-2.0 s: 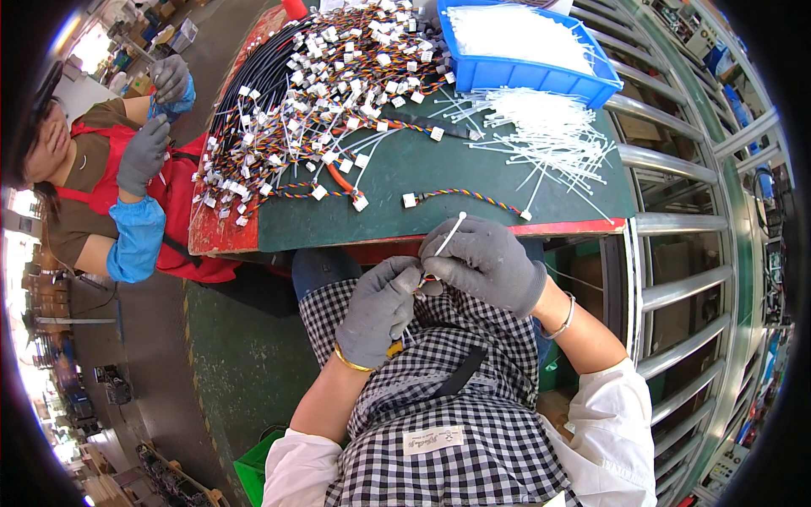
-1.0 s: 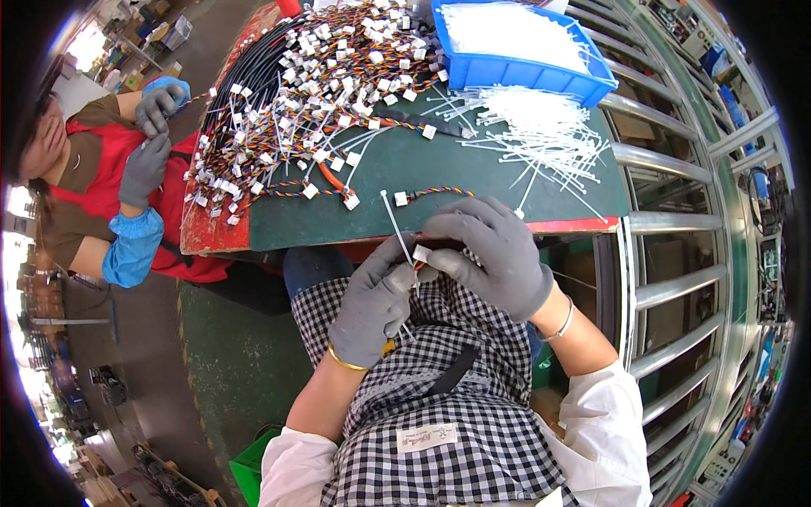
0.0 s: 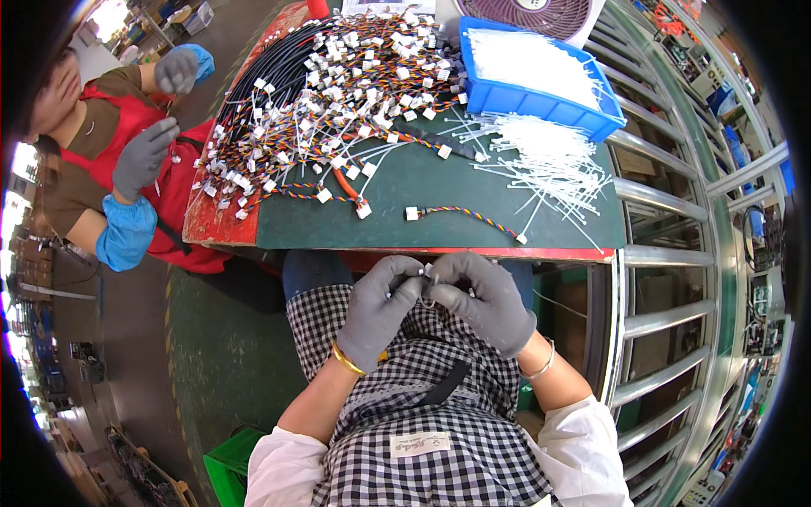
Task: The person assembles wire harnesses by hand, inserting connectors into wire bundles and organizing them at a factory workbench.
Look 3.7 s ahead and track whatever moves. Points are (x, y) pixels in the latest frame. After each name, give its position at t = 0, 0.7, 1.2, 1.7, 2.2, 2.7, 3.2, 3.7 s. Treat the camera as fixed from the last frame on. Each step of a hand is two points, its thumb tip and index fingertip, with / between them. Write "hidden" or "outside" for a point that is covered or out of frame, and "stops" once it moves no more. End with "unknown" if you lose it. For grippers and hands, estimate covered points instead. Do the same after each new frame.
twisted wire harness with white connectors: (426, 274) (434, 275) (412, 297) (416, 324) (402, 336) (276, 154) hidden hidden
white zip tie: (422, 270) hidden hidden (416, 303) (422, 313) hidden hidden hidden
twisted wire harness with white connectors: (468, 213) (468, 213) (468, 213) (468, 213) (468, 213) (468, 212) (448, 230) (438, 251)
left hand: (418, 282)/(423, 269) (428, 293)/(430, 277) (416, 304)/(412, 291) (411, 322)/(419, 318) (407, 340)/(402, 329) (269, 177)/(265, 154) (418, 235)/(412, 212) (314, 242)/(324, 229)
right hand: (440, 295)/(439, 278) (440, 292)/(439, 265) (425, 301)/(427, 284) (430, 282)/(425, 281) (519, 257)/(514, 257) (488, 244)/(495, 226) (482, 244)/(490, 237) (481, 274)/(478, 274)

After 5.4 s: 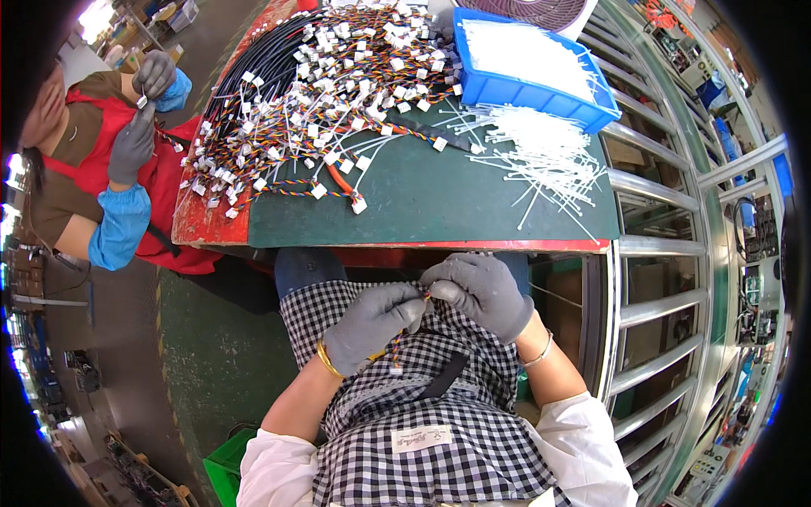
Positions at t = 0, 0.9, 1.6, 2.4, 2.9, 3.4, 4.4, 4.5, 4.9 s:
twisted wire harness with white connectors: (408, 324) (392, 280) (393, 275) (407, 258) (409, 253) (417, 265) (415, 267) (413, 265) (404, 259)
white zip tie: hidden hidden hidden hidden (410, 290) (470, 257) (465, 256) (465, 253) (453, 255)
left hand: (424, 306)/(430, 308) (365, 252)/(380, 251) (364, 252)/(382, 249) (403, 264)/(422, 259) (408, 262)/(424, 257) (420, 271)/(430, 271) (417, 275)/(426, 270) (416, 274)/(424, 267) (407, 269)/(407, 255)
right hand: (438, 295)/(434, 276) (429, 316)/(429, 307) (422, 334)/(423, 337) (407, 301)/(406, 287) (418, 299)/(415, 291) (493, 256)/(493, 248) (496, 245)/(492, 221) (505, 244)/(492, 227) (512, 267)/(495, 262)

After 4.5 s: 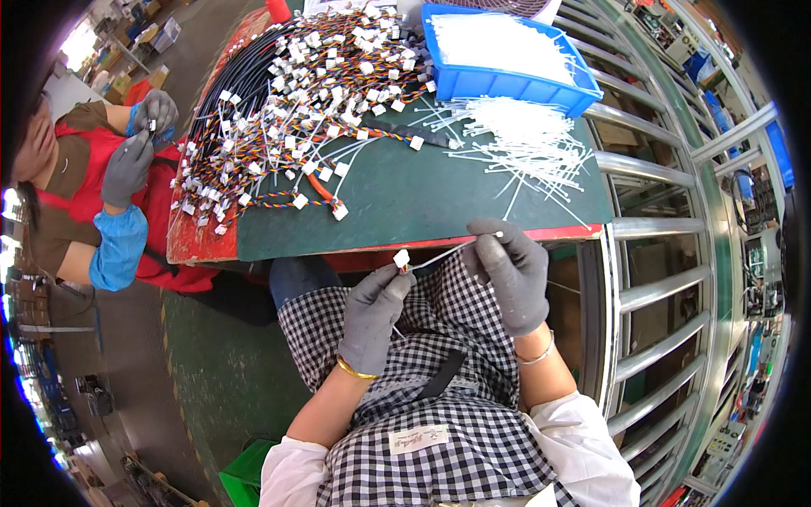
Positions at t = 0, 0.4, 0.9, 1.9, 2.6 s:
twisted wire harness with white connectors: (403, 269) (393, 263) (390, 262) (393, 265) (377, 281)
white zip tie: (451, 252) (438, 256) (427, 263) (425, 269) (429, 272)
left hand: (404, 277)/(412, 270) (395, 273)/(395, 259) stops
right hand: (489, 241)/(476, 225) (496, 264)/(480, 259) (474, 277)/(465, 268) (464, 289)/(459, 275) (465, 288)/(461, 275)

